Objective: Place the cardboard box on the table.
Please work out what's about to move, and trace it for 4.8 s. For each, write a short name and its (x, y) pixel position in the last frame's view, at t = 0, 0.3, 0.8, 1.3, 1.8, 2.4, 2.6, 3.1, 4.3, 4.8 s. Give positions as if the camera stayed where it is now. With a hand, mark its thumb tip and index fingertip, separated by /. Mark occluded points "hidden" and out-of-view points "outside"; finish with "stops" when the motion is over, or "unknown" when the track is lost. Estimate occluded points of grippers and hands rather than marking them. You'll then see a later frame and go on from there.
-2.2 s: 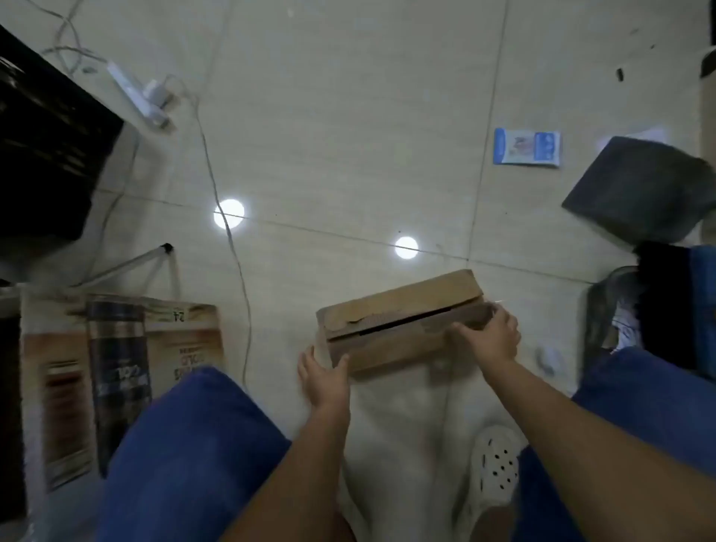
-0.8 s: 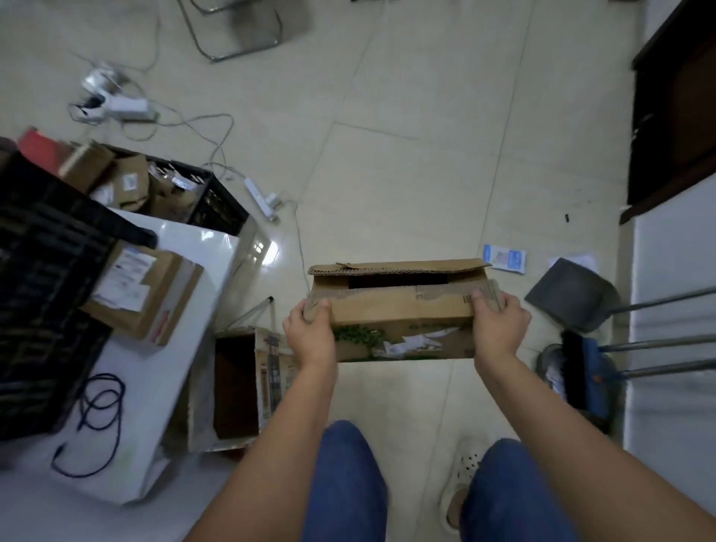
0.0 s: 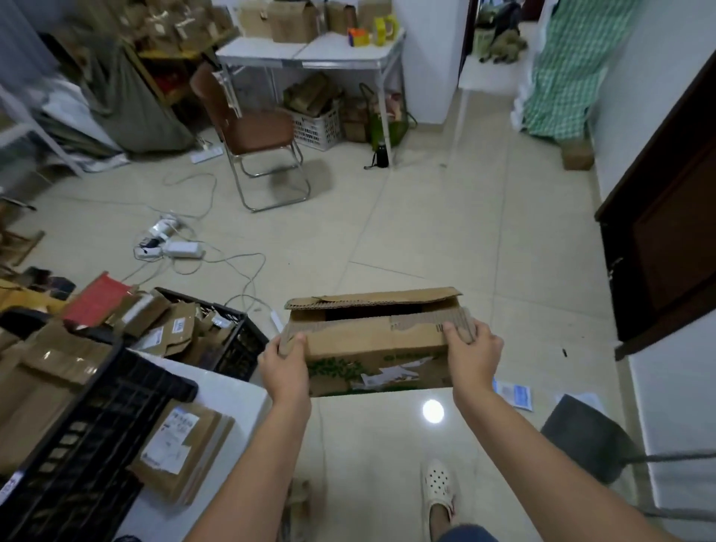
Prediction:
long cardboard box with green print: (376, 343) (408, 265) (395, 190) (366, 130) (366, 83) (341, 59) (325, 47) (309, 33) (309, 21) (328, 23)
left hand: (297, 331)/(285, 333) (337, 255)/(326, 257) (335, 182)/(327, 188) (317, 125)/(312, 130) (325, 78)/(320, 84) (307, 55)/(302, 61) (293, 43)/(287, 49) (281, 26)/(275, 34) (287, 15)/(284, 20) (311, 18)/(309, 23)
right hand: (450, 320)/(467, 319) (476, 245)/(488, 246) (449, 168)/(460, 171) (409, 111)/(421, 116) (401, 66)/(409, 70) (370, 43)/(378, 48) (351, 33)/(358, 39) (332, 21)/(338, 25) (327, 17)/(332, 20) (346, 22)/(352, 24)

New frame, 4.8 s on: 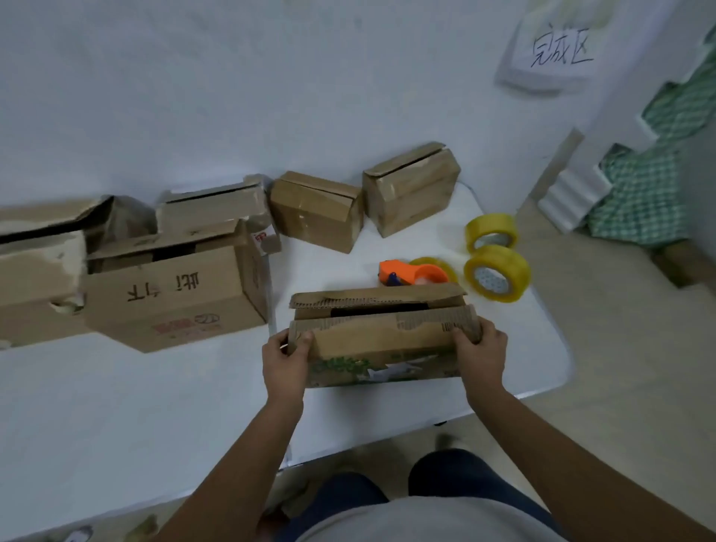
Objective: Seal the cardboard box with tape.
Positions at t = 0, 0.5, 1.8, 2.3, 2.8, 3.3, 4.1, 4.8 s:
long cardboard box with green print: (383, 335) (414, 333) (357, 344) (357, 342) (388, 322) (391, 324) stops
orange and blue tape dispenser: (417, 275) (417, 275) (420, 276) (422, 259) (399, 282) (406, 286) (391, 301) (399, 304)
left hand: (305, 330)/(292, 329) (353, 343)/(323, 314) (372, 378)/(356, 329) (370, 377)/(358, 325) (407, 344)/(376, 296) (361, 356)/(344, 318) (339, 286)/(351, 297) (343, 288)/(347, 291)
right hand: (457, 329)/(470, 319) (485, 323)/(487, 312) (412, 295)/(408, 284) (434, 244)/(436, 255) (409, 263)/(407, 268) (402, 260)/(416, 276) (383, 277)/(394, 288) (397, 282)/(400, 288)

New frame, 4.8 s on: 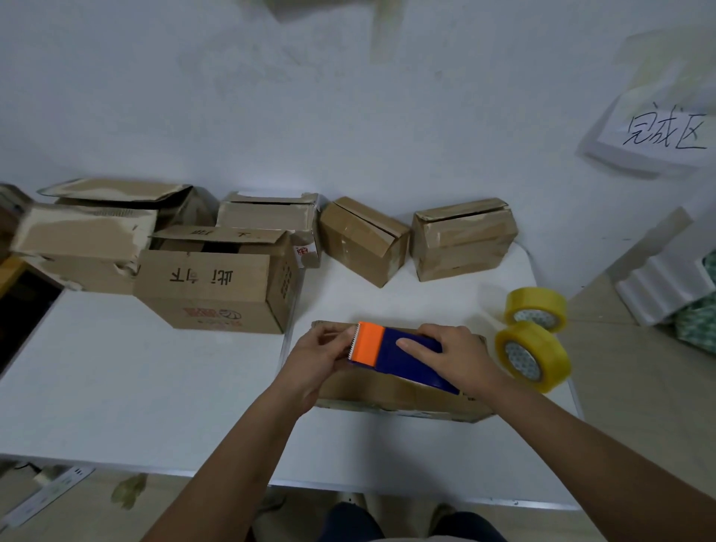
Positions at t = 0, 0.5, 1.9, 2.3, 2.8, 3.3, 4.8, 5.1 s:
orange and blue tape dispenser: (406, 358) (408, 358) (414, 355) (412, 351) (415, 348) (400, 347) stops
left hand: (351, 326)/(356, 330) (347, 333)/(358, 338) (354, 336)/(370, 346) (357, 341)/(367, 344) (290, 340)/(298, 342) (290, 343)/(293, 349) (343, 400)/(322, 327) (358, 396)/(356, 325)
right hand: (402, 338)/(409, 343) (407, 340)/(410, 340) (407, 333)/(412, 337) (399, 330)/(410, 334) (393, 328)/(414, 334) (375, 328)/(405, 335) (369, 327)/(399, 333) (374, 324)/(400, 331)

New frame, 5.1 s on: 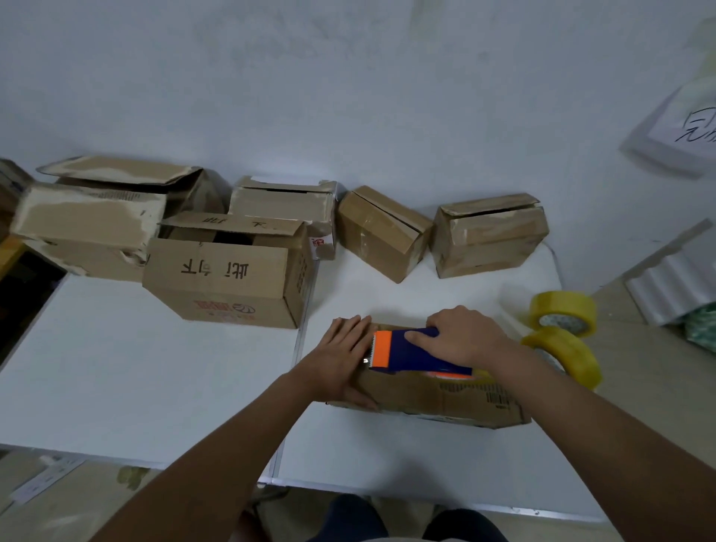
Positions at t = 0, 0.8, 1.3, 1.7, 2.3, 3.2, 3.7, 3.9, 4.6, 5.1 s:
long cardboard box with green print: (423, 380) (412, 374) (402, 372) (399, 371) (392, 368) (392, 360) (394, 327) (394, 326) (405, 329) (402, 321)
orange and blue tape dispenser: (425, 353) (469, 368) (459, 370) (493, 384) (493, 383) (540, 423) (496, 423) (499, 425) (530, 459) (508, 439)
left hand: (381, 403)/(378, 326) (367, 400)/(376, 319) (376, 401)/(390, 322) (371, 402)/(385, 323) (411, 415)/(423, 336) (447, 429)/(436, 360) (450, 429)/(437, 358) (445, 413)/(438, 356) (446, 413)/(438, 350) (469, 386)/(441, 339)
right hand: (403, 329)/(427, 336) (443, 344)/(478, 358) (438, 346)/(473, 362) (467, 357)/(511, 376) (469, 357)/(510, 374) (535, 403)/(552, 427) (499, 408)/(511, 434) (497, 417)/(508, 435) (535, 448)/(540, 460) (513, 426)/(514, 430)

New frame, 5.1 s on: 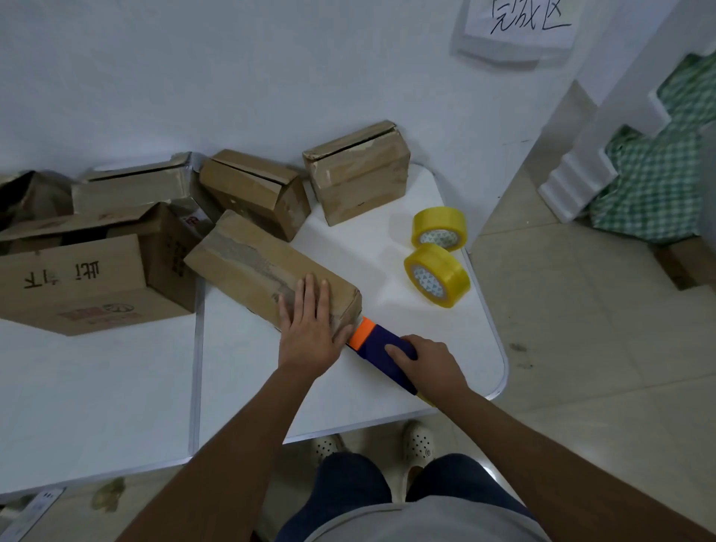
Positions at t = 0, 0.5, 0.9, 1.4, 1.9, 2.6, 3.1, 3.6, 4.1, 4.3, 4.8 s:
orange and blue tape dispenser: (389, 355) (378, 344) (369, 343) (360, 286) (331, 290) (343, 312) (337, 332) (335, 349) (332, 355) (335, 360) (335, 354)
left hand: (349, 319)/(319, 283) (343, 316)/(319, 284) (336, 321)/(317, 286) (343, 352)/(354, 341) (311, 360)/(312, 360) (293, 363)/(299, 325) (273, 308)/(289, 311) (277, 314)/(297, 323) (279, 332)/(294, 333) (274, 321)/(297, 335) (274, 337)/(286, 338)
right hand: (389, 343)/(398, 346) (375, 328)/(388, 341) (368, 326)/(384, 345) (363, 276)/(371, 269) (327, 279)/(338, 268) (340, 292)/(346, 291) (332, 317)/(334, 311) (332, 336)/(331, 325) (332, 346)/(331, 327) (334, 351)/(333, 331) (326, 349)/(327, 325)

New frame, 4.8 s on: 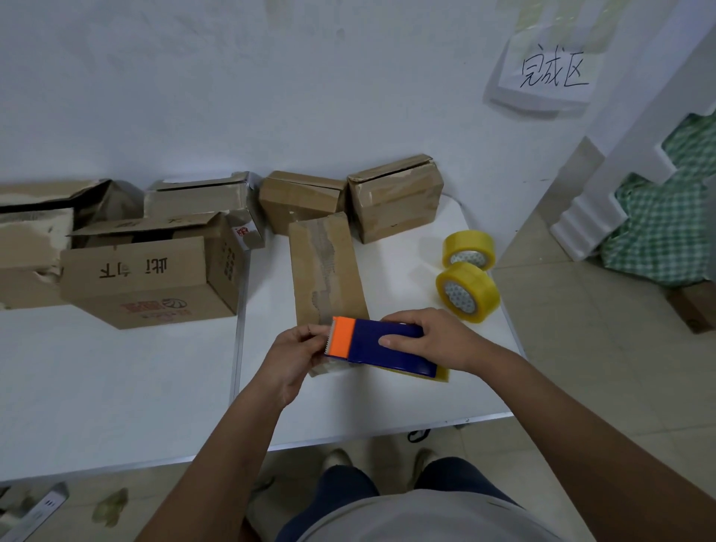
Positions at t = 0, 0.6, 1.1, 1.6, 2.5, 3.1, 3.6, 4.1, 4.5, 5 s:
orange and blue tape dispenser: (387, 346) (435, 337) (440, 334) (435, 329) (416, 341) (419, 342) (419, 344) (421, 349) (426, 346) (440, 346)
left hand: (327, 332)/(337, 333) (273, 344)/(273, 345) (289, 350)/(281, 357) (302, 348)/(280, 357) (290, 338)/(269, 342) (267, 334)/(236, 336) (332, 372)/(335, 339) (355, 329)/(357, 300) stops
right hand: (382, 339)/(378, 321) (421, 310)/(421, 315) (428, 311)/(427, 314) (421, 308)/(421, 311) (405, 319)/(407, 323) (409, 320)/(412, 323) (411, 321)/(410, 326) (415, 328)/(414, 330) (421, 337)/(418, 329) (444, 340)/(440, 326)

